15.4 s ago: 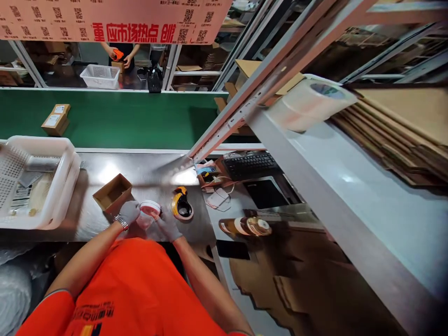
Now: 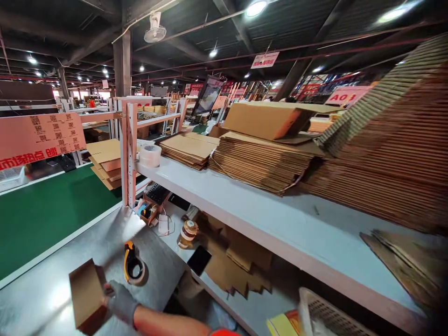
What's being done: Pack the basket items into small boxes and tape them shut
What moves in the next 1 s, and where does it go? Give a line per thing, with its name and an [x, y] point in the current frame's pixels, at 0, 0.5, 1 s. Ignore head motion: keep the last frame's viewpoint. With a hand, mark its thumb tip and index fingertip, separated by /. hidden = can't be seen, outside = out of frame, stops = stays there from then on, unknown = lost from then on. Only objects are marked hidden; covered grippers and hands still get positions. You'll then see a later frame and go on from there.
small brown cardboard box: [88, 295] [78, 288] [78, 288]
white printed shipping label: hidden [90, 316] [81, 298]
right hand: [100, 305]/[100, 293] [93, 298]/[97, 303] [90, 297]/[89, 312]

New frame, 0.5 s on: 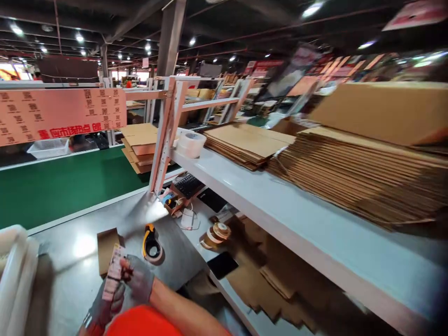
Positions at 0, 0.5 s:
white printed shipping label: [114, 272] [108, 255]

